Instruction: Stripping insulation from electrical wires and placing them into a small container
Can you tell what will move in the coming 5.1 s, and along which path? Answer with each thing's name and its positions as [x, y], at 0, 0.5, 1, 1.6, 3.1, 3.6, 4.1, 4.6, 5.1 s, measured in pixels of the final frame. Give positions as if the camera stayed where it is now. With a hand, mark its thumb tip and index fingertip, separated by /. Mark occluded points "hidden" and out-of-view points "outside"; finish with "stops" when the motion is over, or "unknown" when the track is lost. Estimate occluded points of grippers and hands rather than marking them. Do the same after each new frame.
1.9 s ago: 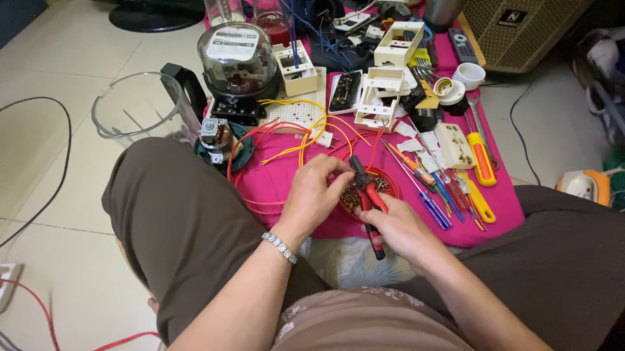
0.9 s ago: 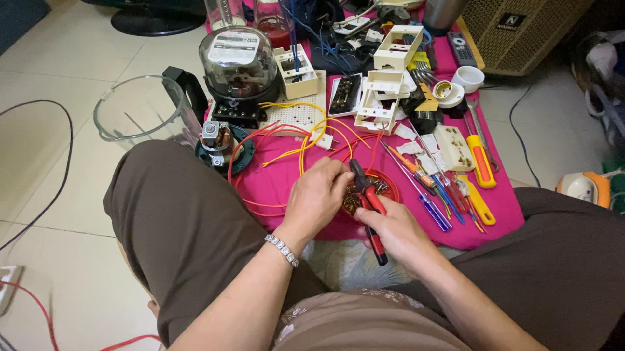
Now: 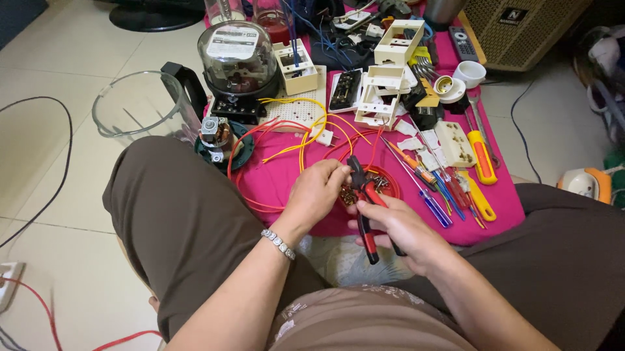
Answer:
left hand: [345, 171]/[346, 184] [344, 169]/[349, 184] [342, 167]/[347, 185] [343, 158]/[348, 177] [342, 158]/[350, 174] [341, 153]/[348, 171] [348, 165]/[351, 172] [344, 167]/[347, 178] [344, 170]/[347, 180]
right hand: [360, 203]/[356, 201] [359, 204]/[355, 206] [356, 207]/[354, 201] [363, 191]/[349, 196] [365, 192]/[353, 197] [362, 191]/[351, 194] [369, 189]/[364, 186] [357, 207]/[362, 189] [362, 210]/[360, 208]

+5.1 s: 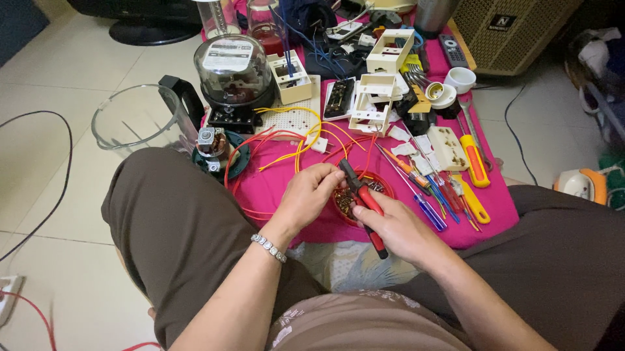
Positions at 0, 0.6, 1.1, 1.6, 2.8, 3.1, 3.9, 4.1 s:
red and black pliers: [363, 196] [361, 194] [356, 196] [362, 188] [355, 217] [356, 224] [354, 220] [353, 219]
long red wire: [250, 210] [249, 208] [249, 204] [250, 202] stops
left hand: [339, 176]/[343, 186] [340, 173]/[345, 182] [339, 163]/[346, 176] [338, 165]/[341, 167] [300, 150]/[311, 149] stops
right hand: [358, 216]/[356, 214] [362, 201]/[353, 197] [362, 192]/[345, 191] [358, 191]/[352, 184] [350, 231]/[347, 217] [355, 239]/[348, 240] [352, 238]/[346, 221] [351, 236]/[346, 222]

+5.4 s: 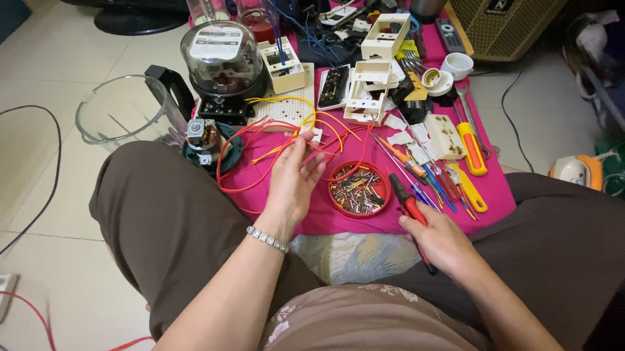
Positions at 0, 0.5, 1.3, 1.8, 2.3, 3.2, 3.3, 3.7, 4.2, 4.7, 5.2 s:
red and black pliers: [411, 209] [418, 202] [402, 151] [401, 142] [405, 155] stops
left hand: [299, 138]/[309, 135] [304, 147]/[311, 146] [307, 151]/[312, 151] [307, 150]/[313, 150] [310, 151]/[316, 151] [340, 163]/[337, 151] [340, 163]/[335, 152] [335, 159]/[333, 151] [340, 160]/[338, 150] stops
right hand: [403, 224]/[406, 211] [413, 213]/[415, 213] [397, 177]/[406, 141] [396, 165]/[399, 166] [345, 172]/[343, 158] [351, 169]/[346, 174] [349, 172]/[343, 175] [343, 174]/[347, 165] [353, 169]/[345, 170] [349, 174]/[350, 170] [352, 174]/[344, 176]

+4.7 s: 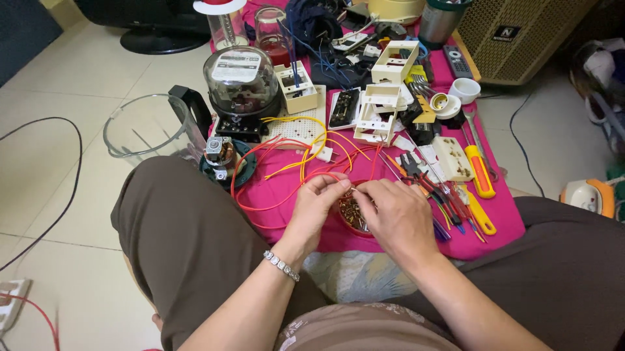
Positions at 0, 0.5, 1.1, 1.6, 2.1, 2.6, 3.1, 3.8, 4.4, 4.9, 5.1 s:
left hand: [349, 184]/[347, 177] [349, 184]/[348, 175] [351, 185]/[348, 176] [344, 181]/[342, 172] [348, 182]/[345, 173] [349, 185]/[348, 174] [352, 186]/[353, 173] [339, 187]/[343, 187] [344, 183]/[334, 163] [334, 176]/[327, 158] [329, 172]/[322, 156]
right hand: [358, 195]/[359, 192] [361, 195]/[353, 198] [360, 197]/[356, 204] [354, 193]/[354, 201] [359, 192]/[348, 200] [359, 192]/[351, 196] [376, 183]/[369, 185] [376, 190]/[368, 187] [414, 203]/[411, 194] [409, 205]/[419, 196] [407, 209]/[431, 195]

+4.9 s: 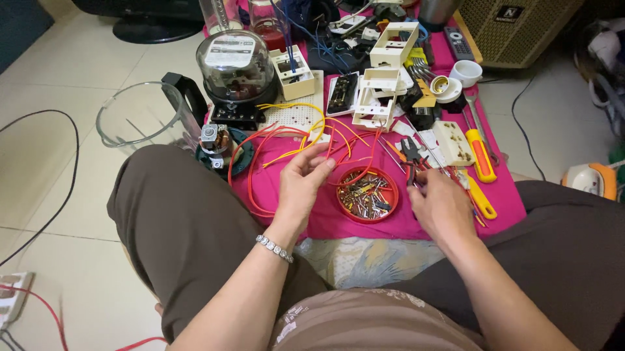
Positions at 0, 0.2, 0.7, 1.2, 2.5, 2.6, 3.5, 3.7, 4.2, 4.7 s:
red and black pliers: [415, 163] [415, 163] [415, 165] [412, 168] [381, 201] [375, 201] [359, 201] [360, 199] [367, 199] [365, 198]
left hand: [334, 162]/[326, 145] [329, 158]/[321, 142] [327, 164]/[319, 142] [328, 161]/[328, 158] [339, 164]/[342, 163] [337, 163]/[340, 164] [339, 171]/[347, 176] [339, 172]/[347, 176] [341, 173]/[349, 175] [344, 168]/[347, 166]
right hand: [410, 191]/[420, 182] [408, 196]/[432, 181] [405, 195]/[437, 175] [415, 195]/[435, 169] [375, 219]/[375, 198] [372, 222]/[376, 199] [365, 214]/[358, 200] [365, 218]/[360, 214] [366, 219]/[364, 197] [362, 215]/[361, 215]

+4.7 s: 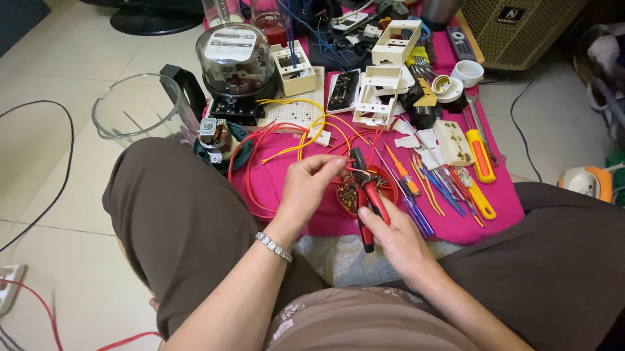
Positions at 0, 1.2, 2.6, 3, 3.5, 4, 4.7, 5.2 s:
left hand: [343, 163]/[346, 162] [344, 164]/[344, 168] [353, 168]/[352, 156] [346, 163]/[350, 159] [338, 155]/[346, 161] [330, 155]/[336, 163] [338, 159]/[342, 169] [338, 157]/[342, 169]
right hand: [360, 210]/[359, 211] [358, 211]/[360, 194] [356, 207]/[358, 192] [354, 207]/[360, 187] [354, 203]/[358, 188] [348, 203]/[356, 183] [353, 201]/[362, 186] [351, 199]/[360, 185]

